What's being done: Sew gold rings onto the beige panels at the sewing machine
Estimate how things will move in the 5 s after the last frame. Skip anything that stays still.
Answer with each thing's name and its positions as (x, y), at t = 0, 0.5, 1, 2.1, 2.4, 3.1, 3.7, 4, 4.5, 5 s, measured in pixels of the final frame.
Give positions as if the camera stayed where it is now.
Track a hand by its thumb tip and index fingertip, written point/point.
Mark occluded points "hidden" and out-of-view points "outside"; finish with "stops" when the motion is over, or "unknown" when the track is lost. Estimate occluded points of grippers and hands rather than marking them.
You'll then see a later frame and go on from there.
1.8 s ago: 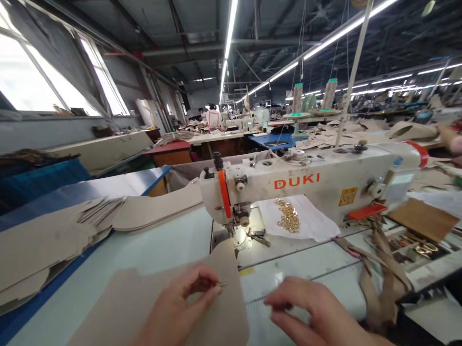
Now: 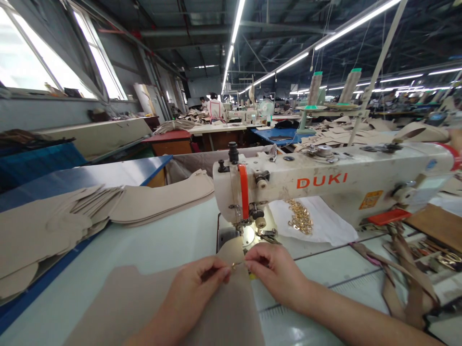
beige fabric panel: (167, 306) (167, 316) (170, 319) (178, 302) (179, 298) (179, 296) (185, 291) (185, 291) (184, 293) (179, 299)
gold ring: (243, 262) (238, 250) (239, 250) hidden hidden hidden hidden hidden hidden hidden
small beige fabric tab: (236, 264) (235, 251) (237, 252) hidden hidden hidden hidden hidden hidden hidden
left hand: (229, 267)/(229, 281) (231, 259)/(236, 263) (236, 254)/(239, 261) (235, 254)/(237, 260) (235, 252)/(239, 259) (238, 251)/(240, 259) (241, 248)/(243, 254) stops
right hand: (248, 265)/(246, 272) (241, 257)/(240, 256) (241, 252)/(241, 256) (246, 275)/(244, 271) (246, 275)/(245, 272) (244, 283)/(249, 284) (245, 283)/(249, 283) (245, 283)/(249, 283) (244, 281)/(249, 279) (244, 270)/(245, 268)

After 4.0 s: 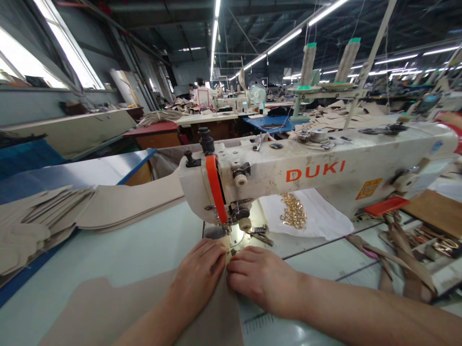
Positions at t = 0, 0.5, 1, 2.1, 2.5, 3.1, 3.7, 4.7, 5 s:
beige fabric panel: (155, 312) (153, 316) (145, 325) (154, 273) (155, 271) (145, 301) (147, 298) (157, 291) (143, 299)
left hand: (225, 252)/(229, 258) (226, 253)/(229, 258) (225, 254)/(229, 258) (222, 237)/(228, 236) (223, 238)/(228, 237) (218, 249)/(230, 242) (218, 249)/(230, 242) (223, 245)/(228, 237) (219, 251)/(225, 240)
right hand: (231, 291)/(236, 290) (230, 288)/(236, 286) (231, 276)/(232, 273) (232, 254)/(234, 253) (231, 254)/(234, 255) (228, 270)/(231, 266) (228, 269)/(235, 267) (230, 263)/(234, 262) (228, 270)/(232, 269)

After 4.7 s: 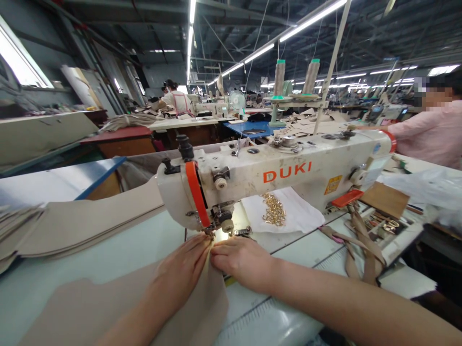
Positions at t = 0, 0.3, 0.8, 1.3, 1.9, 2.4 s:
beige fabric panel: (134, 309) (121, 318) outside outside (102, 216) (91, 226)
left hand: (207, 253)/(212, 244) (203, 258)/(209, 248) outside/(160, 341) outside (127, 228)/(106, 220) outside
right hand: (215, 270)/(219, 269) (213, 278)/(217, 275) (205, 316)/(199, 311) (200, 314)/(188, 313) (210, 298)/(199, 307) (206, 309)/(198, 313)

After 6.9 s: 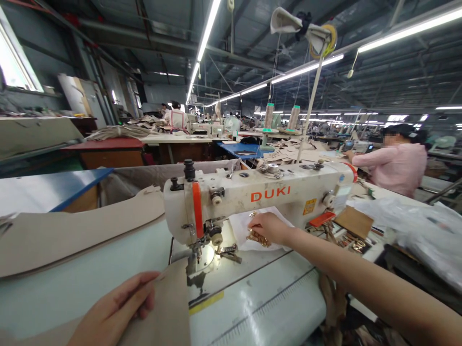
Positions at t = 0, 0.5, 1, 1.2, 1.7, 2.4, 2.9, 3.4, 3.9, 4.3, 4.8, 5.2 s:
beige fabric panel: (155, 317) (144, 321) (131, 326) outside outside stops
gold ring: hidden (254, 223) (242, 250) (206, 285) (171, 301) (168, 300) (167, 304) (165, 304) (164, 299) (160, 312) (159, 316) (164, 307)
small beige fabric tab: hidden hidden hidden hidden (165, 305) (166, 302) (163, 308) (160, 308) (156, 303) (155, 321) (158, 321) (167, 308)
right hand: (253, 230)/(249, 234) (252, 229)/(256, 228) (245, 252)/(243, 249) (208, 286)/(214, 280) (167, 300)/(175, 296) (166, 300)/(175, 297) (165, 301)/(173, 302) (167, 303)/(165, 303) (164, 301)/(171, 297) (154, 315)/(166, 310) (158, 322)/(168, 321) (170, 308)/(174, 313)

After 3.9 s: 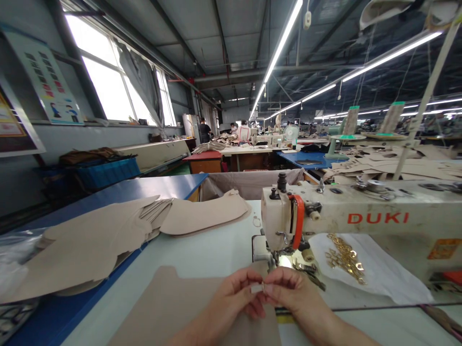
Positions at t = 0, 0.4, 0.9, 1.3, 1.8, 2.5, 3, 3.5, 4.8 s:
beige fabric panel: (191, 311) (191, 311) (191, 311) (191, 311) (191, 311) (191, 311) (191, 311) (200, 332) (205, 333)
gold ring: (263, 286) (260, 296) (257, 299) (261, 293) (261, 295) (262, 292) (267, 293) (263, 287) hidden
small beige fabric tab: (257, 287) (257, 302) (257, 303) (263, 295) (264, 295) (268, 292) (272, 293) (270, 287) hidden
left hand: (262, 283)/(260, 284) (261, 303)/(256, 297) (255, 305)/(252, 300) (265, 300)/(255, 289) (258, 297)/(257, 299) (261, 292)/(263, 298) (261, 292)/(263, 284) (257, 310)/(258, 278) (272, 287)/(276, 296)
right hand: (266, 289)/(266, 288) (261, 298)/(264, 297) (260, 304)/(266, 308) (265, 297)/(268, 303) (266, 297)/(265, 299) (273, 295)/(268, 299) (278, 297)/(274, 304) (276, 292)/(277, 294) (287, 339)/(289, 333)

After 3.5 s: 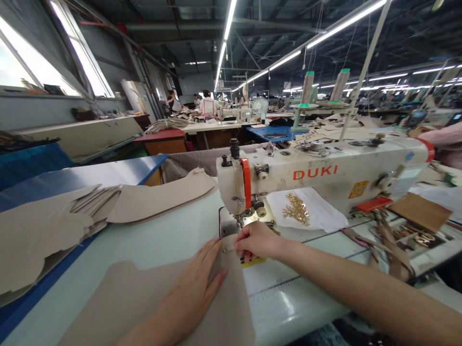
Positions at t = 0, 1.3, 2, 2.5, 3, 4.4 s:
beige fabric panel: (166, 303) (170, 302) (168, 298) (169, 298) (165, 303) (184, 266)
left hand: (221, 269)/(222, 244) (233, 248)/(237, 254) (236, 246)/(238, 251) (238, 246)/(238, 251) (235, 249)/(240, 251) (242, 226)/(244, 228)
right hand: (238, 250)/(238, 252) (244, 282)/(247, 277) (241, 284)/(245, 283) (240, 277)/(242, 275) (239, 271)/(240, 268) (246, 245)/(247, 243)

